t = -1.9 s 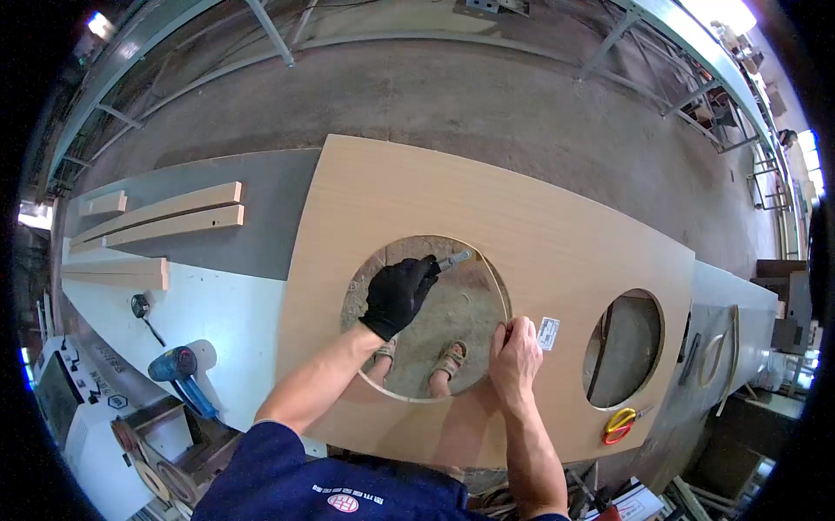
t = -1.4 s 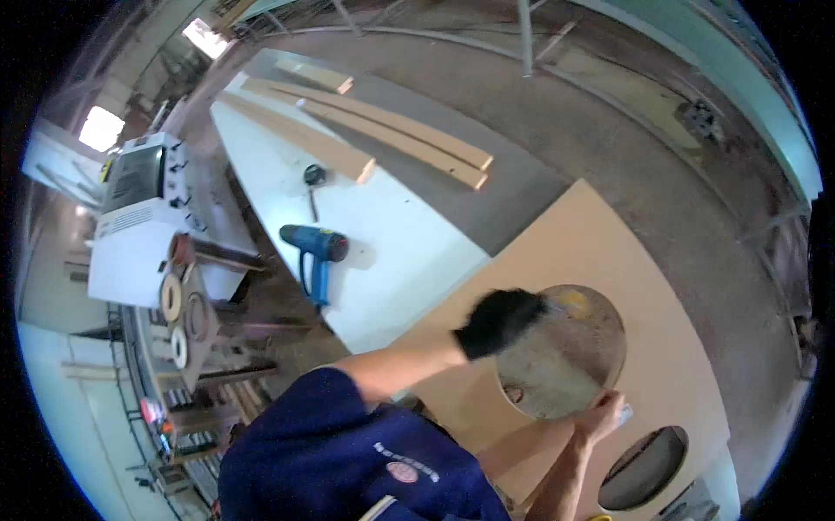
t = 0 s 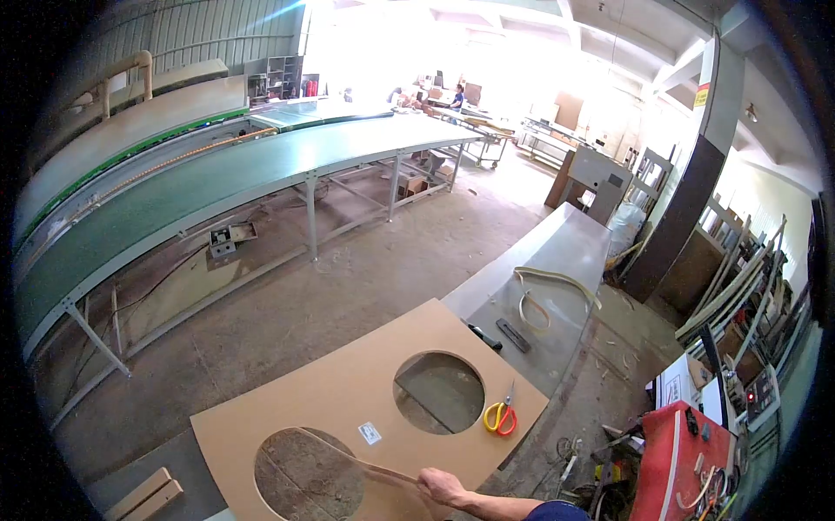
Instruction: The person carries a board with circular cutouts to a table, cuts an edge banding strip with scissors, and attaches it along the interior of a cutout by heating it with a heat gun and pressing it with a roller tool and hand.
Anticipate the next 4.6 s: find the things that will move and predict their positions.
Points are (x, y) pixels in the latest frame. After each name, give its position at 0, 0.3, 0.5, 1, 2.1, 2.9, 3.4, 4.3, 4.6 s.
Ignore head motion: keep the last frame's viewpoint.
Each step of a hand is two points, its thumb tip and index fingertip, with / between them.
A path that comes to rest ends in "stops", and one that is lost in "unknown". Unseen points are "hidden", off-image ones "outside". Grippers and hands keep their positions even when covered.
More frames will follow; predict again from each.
long beige edge banding strip: hidden (361, 450) (355, 448) (351, 455) (348, 500) (358, 504) (356, 501) (361, 518) (381, 518)

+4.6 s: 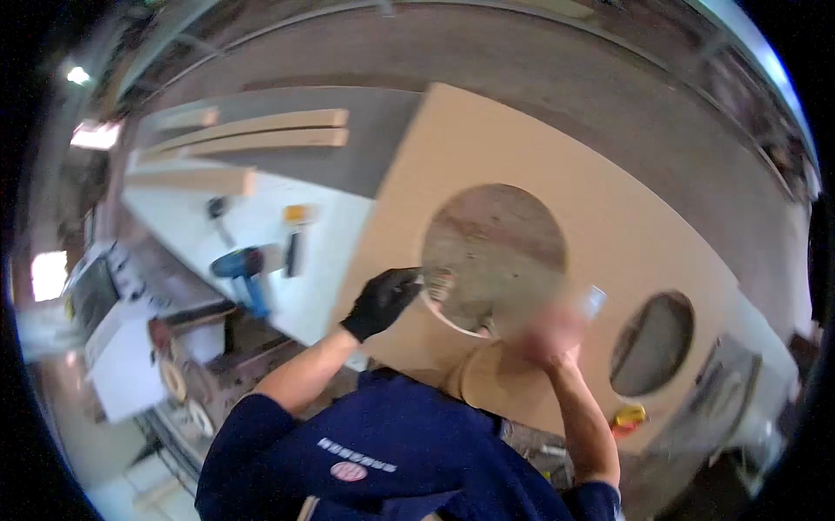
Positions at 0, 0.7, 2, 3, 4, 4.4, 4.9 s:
long beige edge banding strip: (467, 358) (467, 340) (460, 355) (467, 320) (465, 324) (462, 331) (460, 340)
blue heat gun: (243, 267) (243, 267) (243, 267) (243, 267) (243, 267) (243, 267) (224, 264)
left hand: (414, 288)/(418, 275) (560, 255)/(561, 247) (493, 328)/(510, 314) (502, 264)/(510, 259) (558, 253)/(556, 260) (550, 268)/(546, 264) (246, 267)/(241, 270)
right hand: (532, 335)/(537, 317) (516, 320)/(522, 300) (512, 318)/(527, 305) (512, 299)/(528, 298) stops

